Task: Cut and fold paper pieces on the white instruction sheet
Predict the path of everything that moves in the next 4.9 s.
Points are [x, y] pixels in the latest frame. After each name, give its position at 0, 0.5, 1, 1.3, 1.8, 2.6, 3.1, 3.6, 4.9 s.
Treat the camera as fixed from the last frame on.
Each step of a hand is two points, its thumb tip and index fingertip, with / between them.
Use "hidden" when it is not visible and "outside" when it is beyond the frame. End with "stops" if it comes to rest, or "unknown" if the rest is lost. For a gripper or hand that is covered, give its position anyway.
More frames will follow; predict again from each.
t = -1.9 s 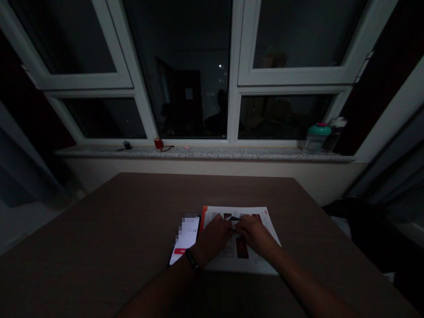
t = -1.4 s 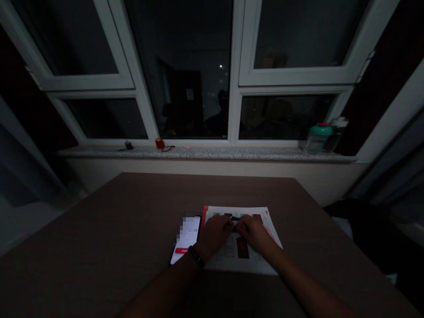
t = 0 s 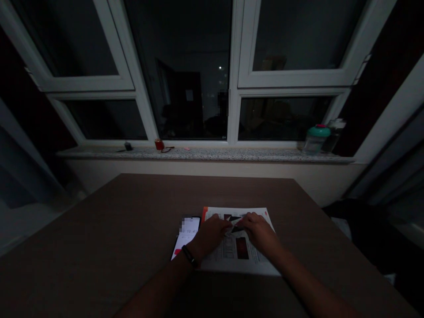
folded printed paper piece: [235, 223] [234, 230] [234, 231] [233, 232] [233, 232] [235, 231] [234, 232] [235, 234] [236, 229]
left hand: [226, 228]/[232, 229] [230, 233]/[234, 236] [230, 235]/[237, 226] [230, 238]/[238, 227] [230, 239]/[236, 226] [232, 235]/[232, 237] [233, 239]/[235, 231] [235, 244]/[235, 228] [231, 231]/[233, 231]
right hand: [246, 228]/[237, 229] [240, 231]/[235, 228] [241, 241]/[233, 226] [243, 243]/[234, 226] [243, 244]/[234, 225] [239, 231]/[236, 227] [239, 233]/[236, 231] [240, 235]/[239, 231] [243, 230]/[238, 231]

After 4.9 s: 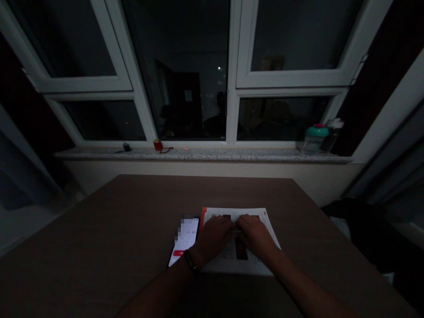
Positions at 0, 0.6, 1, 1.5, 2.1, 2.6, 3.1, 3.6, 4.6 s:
left hand: [230, 231]/[232, 231] [229, 239]/[231, 239] [230, 237]/[231, 239] [230, 232]/[230, 236] [228, 232]/[229, 234] [227, 231]/[230, 229] [223, 232]/[233, 230] [225, 234]/[234, 231] [233, 240]/[238, 235]
right hand: [242, 231]/[237, 231] [246, 240]/[238, 241] [242, 240]/[237, 237] [240, 232]/[240, 237] [240, 230]/[241, 233] [241, 231]/[241, 233] [247, 232]/[240, 232] [247, 227]/[241, 230] [238, 244]/[237, 226]

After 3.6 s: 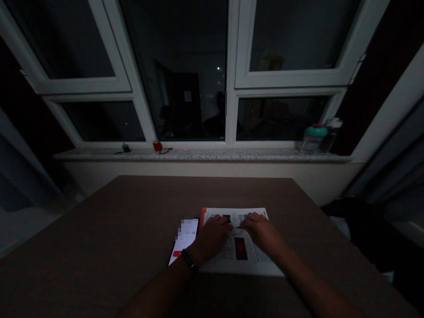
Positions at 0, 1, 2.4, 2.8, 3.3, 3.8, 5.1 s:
left hand: [225, 234]/[234, 231] [233, 241]/[237, 236] [229, 237]/[235, 229] [230, 241]/[235, 227] [229, 234]/[232, 236] [230, 232]/[231, 233] [230, 230]/[230, 231]
right hand: [247, 227]/[241, 230] [238, 244]/[237, 227] [238, 240]/[236, 232] [244, 233]/[234, 224] [240, 238]/[234, 227] [239, 232]/[237, 235] [238, 232]/[235, 233]

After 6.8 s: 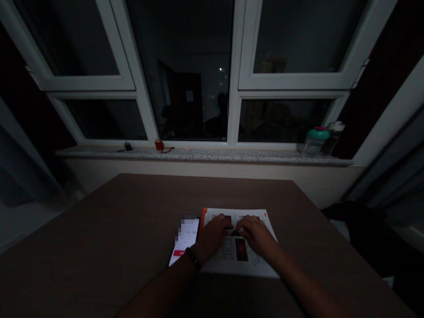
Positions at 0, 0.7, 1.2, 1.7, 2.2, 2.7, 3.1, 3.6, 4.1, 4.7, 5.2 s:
left hand: [225, 230]/[232, 231] [232, 236]/[234, 240] [231, 241]/[234, 236] [231, 242]/[235, 236] [232, 243]/[234, 236] [230, 235]/[231, 236] [228, 235]/[230, 234] [230, 232]/[230, 233] [228, 241]/[234, 236] [225, 238]/[231, 235] [228, 236]/[231, 232]
right hand: [244, 233]/[238, 232] [241, 229]/[236, 227] [243, 240]/[237, 232] [243, 236]/[235, 232] [243, 237]/[236, 232] [239, 234]/[237, 235] [239, 236]/[238, 237] [240, 236]/[234, 234] [239, 242]/[235, 239] [239, 237]/[237, 238] [236, 230]/[236, 235]

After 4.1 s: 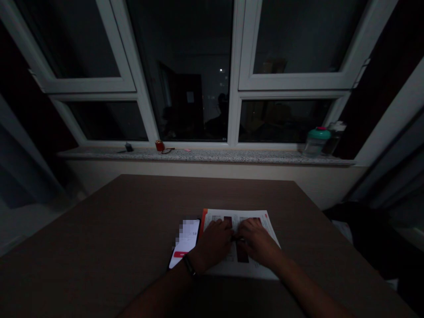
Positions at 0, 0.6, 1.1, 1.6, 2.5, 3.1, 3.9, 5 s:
left hand: [229, 242]/[235, 237] [226, 240]/[232, 237] [229, 238]/[232, 234] [229, 238]/[229, 233] [228, 229]/[229, 232] [230, 239]/[232, 234] [230, 237]/[232, 235] [227, 237]/[231, 230]
right hand: [240, 243]/[236, 240] [240, 239]/[238, 240] [237, 231]/[237, 236] [236, 233]/[235, 234] [238, 233]/[238, 235] [240, 241]/[237, 238] [239, 237]/[236, 239] [238, 231]/[236, 234]

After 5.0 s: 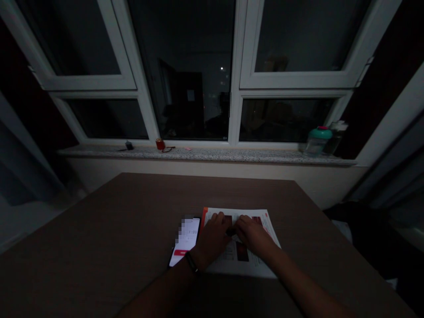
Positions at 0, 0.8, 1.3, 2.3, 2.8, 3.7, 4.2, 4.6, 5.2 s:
folded printed paper piece: [232, 231] [235, 244] [235, 245] [236, 245] [237, 246] [234, 237] [233, 235] stops
left hand: [227, 236]/[232, 229] [230, 237]/[235, 228] [231, 237]/[235, 228] [230, 241]/[236, 225] [231, 246]/[236, 228] [232, 239]/[231, 227] [230, 235]/[228, 225] stops
right hand: [238, 230]/[237, 233] [241, 243]/[231, 226] [240, 240]/[231, 226] [239, 241]/[229, 223] [241, 243]/[230, 227] [241, 243]/[230, 231] [240, 245]/[229, 230] [242, 243]/[228, 233] [243, 233]/[235, 231]

